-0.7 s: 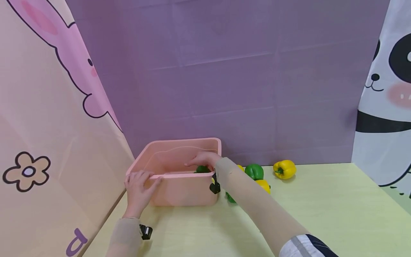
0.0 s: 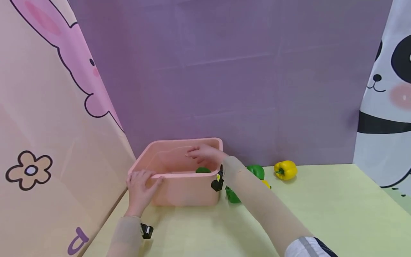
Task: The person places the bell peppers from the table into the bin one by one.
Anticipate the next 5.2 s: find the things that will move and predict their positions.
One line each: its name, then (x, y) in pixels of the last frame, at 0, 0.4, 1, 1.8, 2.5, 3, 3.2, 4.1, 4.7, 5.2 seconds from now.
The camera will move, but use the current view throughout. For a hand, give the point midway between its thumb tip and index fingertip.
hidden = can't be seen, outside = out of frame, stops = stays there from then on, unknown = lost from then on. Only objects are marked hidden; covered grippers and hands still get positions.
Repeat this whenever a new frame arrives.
yellow bell pepper: (286, 170) (286, 170) (286, 170) (286, 170) (287, 171) (288, 180) (288, 180) (288, 182) stops
right hand: (182, 154) (190, 143) (236, 140) (274, 152) (271, 164) (270, 169) (269, 170) (271, 172) (274, 174) (273, 174)

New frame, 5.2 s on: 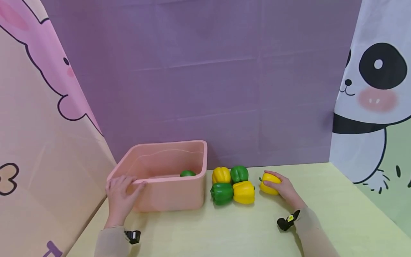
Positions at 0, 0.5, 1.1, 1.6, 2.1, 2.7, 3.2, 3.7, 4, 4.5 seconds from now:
yellow bell pepper: (271, 183) (271, 183) (271, 183) (271, 184) (271, 182) (267, 173) (269, 165) (262, 160) (259, 158) (256, 156)
right hand: (257, 175) (257, 175) (258, 175) (258, 175) (258, 173) (255, 166) (256, 158) (250, 153) (247, 151) (243, 150)

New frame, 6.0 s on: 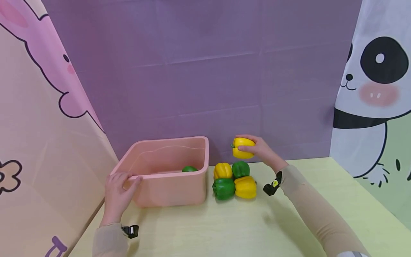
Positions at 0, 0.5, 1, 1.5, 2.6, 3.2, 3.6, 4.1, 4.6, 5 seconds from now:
yellow bell pepper: (243, 148) (238, 146) (232, 144) (225, 141) (212, 139) (207, 141) (202, 145) (197, 147) (194, 149) (191, 151)
right hand: (231, 142) (225, 140) (219, 138) (212, 135) (199, 134) (194, 136) (190, 139) (184, 142) (180, 145) (178, 147)

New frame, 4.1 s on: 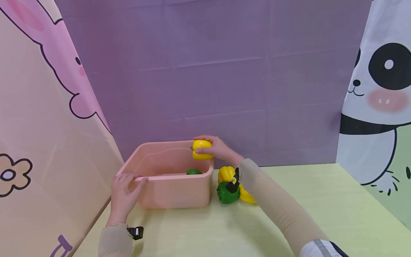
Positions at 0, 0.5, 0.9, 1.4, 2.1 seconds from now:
yellow bell pepper: (203, 150) (199, 152) (197, 153) (193, 157) (191, 157)
right hand: (190, 145) (186, 147) (184, 149) (181, 153) (179, 151)

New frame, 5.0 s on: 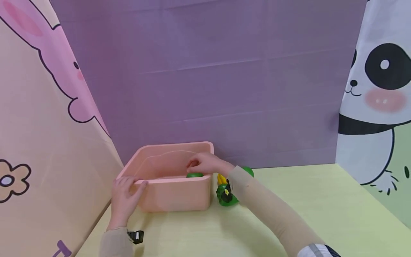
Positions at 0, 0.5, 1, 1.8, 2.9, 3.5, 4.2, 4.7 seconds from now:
right hand: (183, 169) (207, 161) (232, 175) (240, 183) (239, 193) stops

